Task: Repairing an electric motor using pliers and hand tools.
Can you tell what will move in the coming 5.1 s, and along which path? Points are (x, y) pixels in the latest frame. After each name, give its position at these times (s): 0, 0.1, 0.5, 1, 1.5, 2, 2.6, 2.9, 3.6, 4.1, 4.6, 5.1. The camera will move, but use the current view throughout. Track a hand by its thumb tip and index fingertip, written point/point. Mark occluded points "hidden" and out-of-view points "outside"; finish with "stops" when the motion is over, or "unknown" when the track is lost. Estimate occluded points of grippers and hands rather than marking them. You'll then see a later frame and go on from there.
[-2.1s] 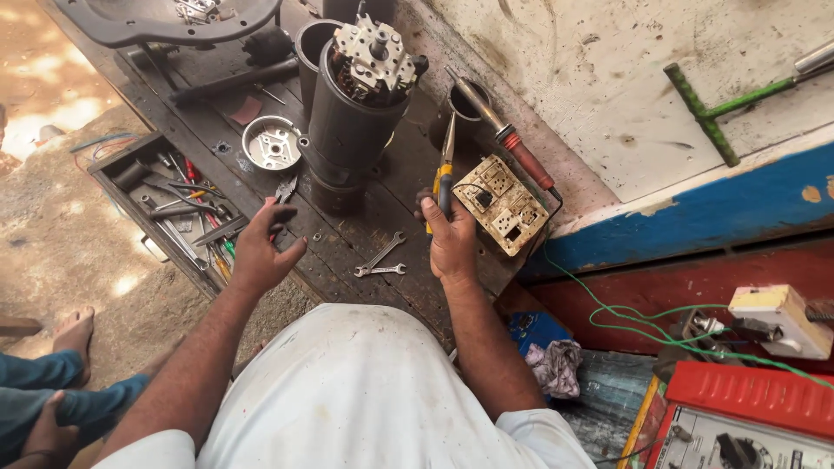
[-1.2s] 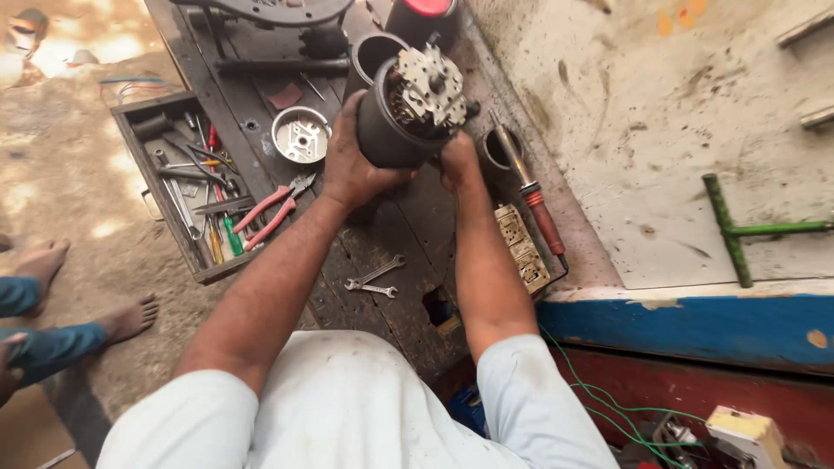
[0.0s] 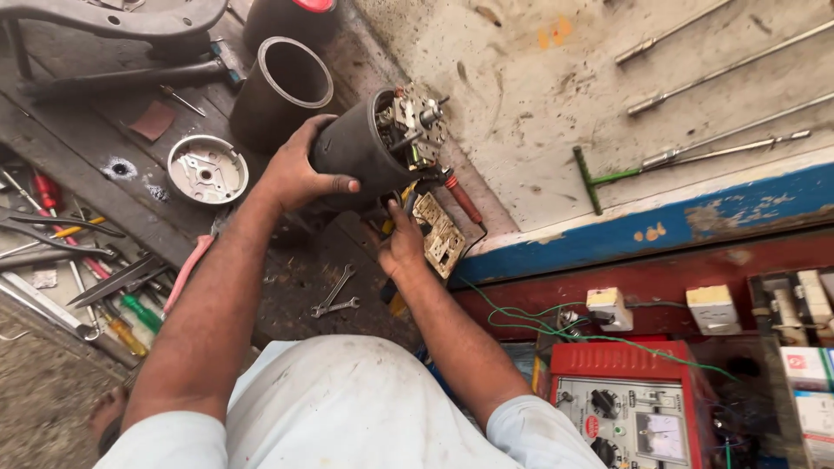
black cylindrical electric motor: (362, 150) (360, 150) (335, 150) (315, 160) (314, 160) (316, 166) (335, 172) (352, 175) (359, 149) (367, 144) (338, 164) (337, 170)
yellow and grey long-nose pliers: (407, 203) (408, 202) (400, 211) hidden hidden hidden hidden (406, 203) (424, 180) (430, 163) (437, 145) (462, 153)
left hand: (357, 193)/(332, 117) (358, 193)/(333, 116) (385, 164)/(352, 122) (407, 171)/(384, 132) (401, 168)/(385, 130) (404, 173)/(387, 135) (415, 179)/(391, 138) (410, 177)/(386, 137) (348, 98)/(352, 123) (327, 124)/(333, 127) (347, 117)/(351, 115) (351, 100)/(350, 105)
right hand: (393, 204)/(389, 194) (393, 205)/(390, 195) (396, 210)/(391, 201) (385, 198)/(375, 192) (387, 196)/(372, 182) (386, 199)/(374, 192) (390, 200)/(372, 194) (395, 203)/(389, 197) (404, 193)/(401, 185) (390, 140)/(380, 136) (420, 161)/(410, 153) (451, 174)/(434, 155)

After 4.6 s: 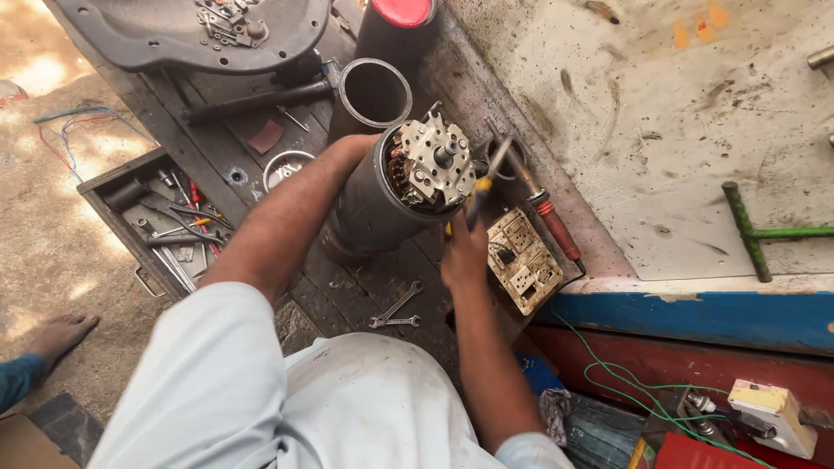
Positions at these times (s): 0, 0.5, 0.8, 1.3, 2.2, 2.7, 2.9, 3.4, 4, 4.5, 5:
black cylindrical electric motor: (397, 189) (391, 196) (393, 186) (417, 187) (411, 187) (424, 218) (425, 229) (427, 225) (454, 228) stops
yellow and grey long-nose pliers: (481, 189) (483, 215) (497, 194) (517, 151) (518, 152) (506, 127) (483, 124) (478, 118) (496, 324) (468, 323) (459, 340)
small thick metal ring sleeve: hidden hidden hidden (355, 148) (341, 165) (349, 178) stops
left hand: (406, 142)/(415, 138) (406, 126)/(411, 129) (398, 134)/(401, 140) (352, 135)/(348, 149) (342, 154)/(329, 152) (391, 146)/(380, 112) (441, 190)/(439, 144) (444, 189)/(437, 138) (309, 187)/(290, 156) (150, 343)/(202, 294) (112, 454)/(144, 401)
right hand: (455, 207)/(449, 195) (458, 243)/(451, 212) (475, 225)/(464, 193) (497, 179)/(484, 160) (490, 186)/(477, 161) (455, 190)/(479, 145) (442, 196)/(465, 157) (454, 181)/(471, 161) (478, 342)/(481, 343) (457, 349)/(452, 348) (450, 365)/(445, 359)

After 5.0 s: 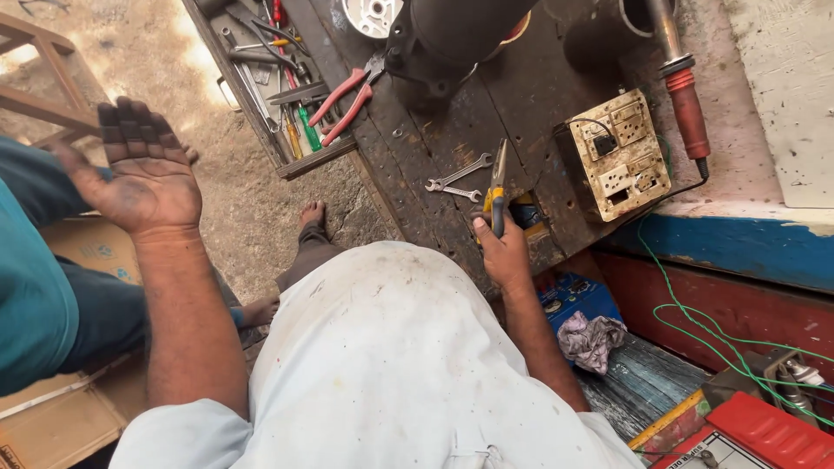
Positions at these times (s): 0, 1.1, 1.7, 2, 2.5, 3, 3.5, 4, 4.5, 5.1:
black cylindrical electric motor: (456, 29) (456, 29) (456, 29) (456, 29) (456, 29) outside outside outside outside outside
yellow and grey long-nose pliers: (495, 195) (556, 132) (596, 25) outside outside outside outside outside (569, 43) (500, 42)
small coil spring: hidden (505, 144) (512, 33) outside outside outside outside outside hidden hidden
left hand: (66, 142)/(114, 111) (494, 134)/(501, 138) (505, 50)/(519, 39) (496, 13)/outside outside outside outside outside outside outside
right hand: (476, 220)/(473, 217) (499, 159)/(510, 149) (509, 60)/(520, 55) (512, 13)/(522, 5) outside outside outside outside (524, 88)/(518, 74) (512, 105)/(472, 103)

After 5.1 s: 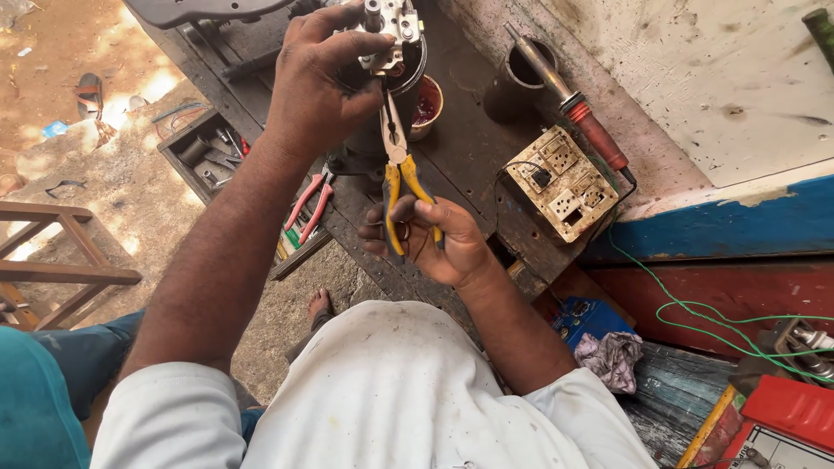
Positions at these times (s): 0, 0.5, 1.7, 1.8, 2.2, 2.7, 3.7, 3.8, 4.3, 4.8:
black cylindrical electric motor: (387, 81) (390, 76) (388, 79) (387, 76) (389, 76) (377, 62) (363, 57) (364, 55) (377, 59) (394, 92)
yellow and grey long-nose pliers: (399, 165) (407, 161) (413, 165) (418, 177) (453, 158) (440, 134) (384, 120) (380, 116) (429, 162) (406, 165)
left hand: (374, 85)/(384, 46) (379, 84)/(387, 44) (378, 81)/(386, 40) (372, 80)/(383, 34) (381, 73)/(390, 34) (391, 67)/(390, 23) (388, 62)/(375, 14) (388, 60)/(372, 13) (387, 54)/(383, 12) (394, 56)/(388, 36)
right hand: (425, 204)/(394, 214) (435, 190)/(412, 208) (425, 207)/(402, 215) (428, 217)/(405, 224) (434, 207)/(460, 191) (428, 190)/(461, 180) (367, 178)/(395, 209) (361, 176)/(388, 210) (410, 208)/(439, 206) (411, 210)/(402, 204)

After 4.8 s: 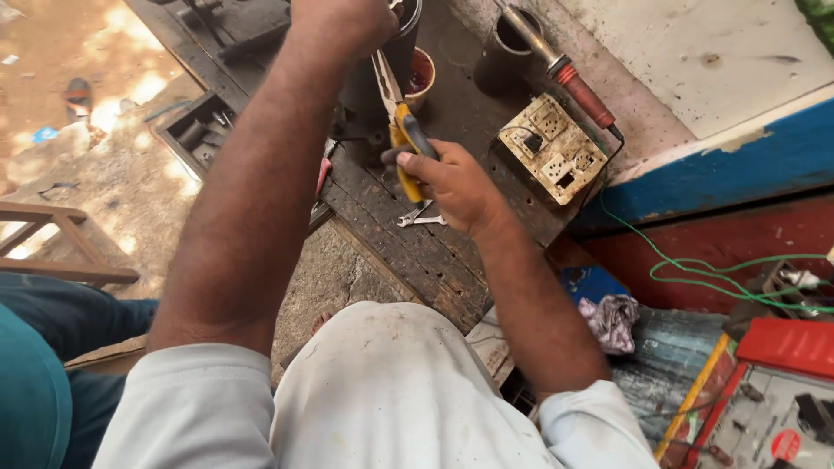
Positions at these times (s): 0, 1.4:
left hand: (384, 20)/(377, 3) (374, 41)/(364, 10)
right hand: (406, 159)/(398, 158) (425, 122)/(416, 141)

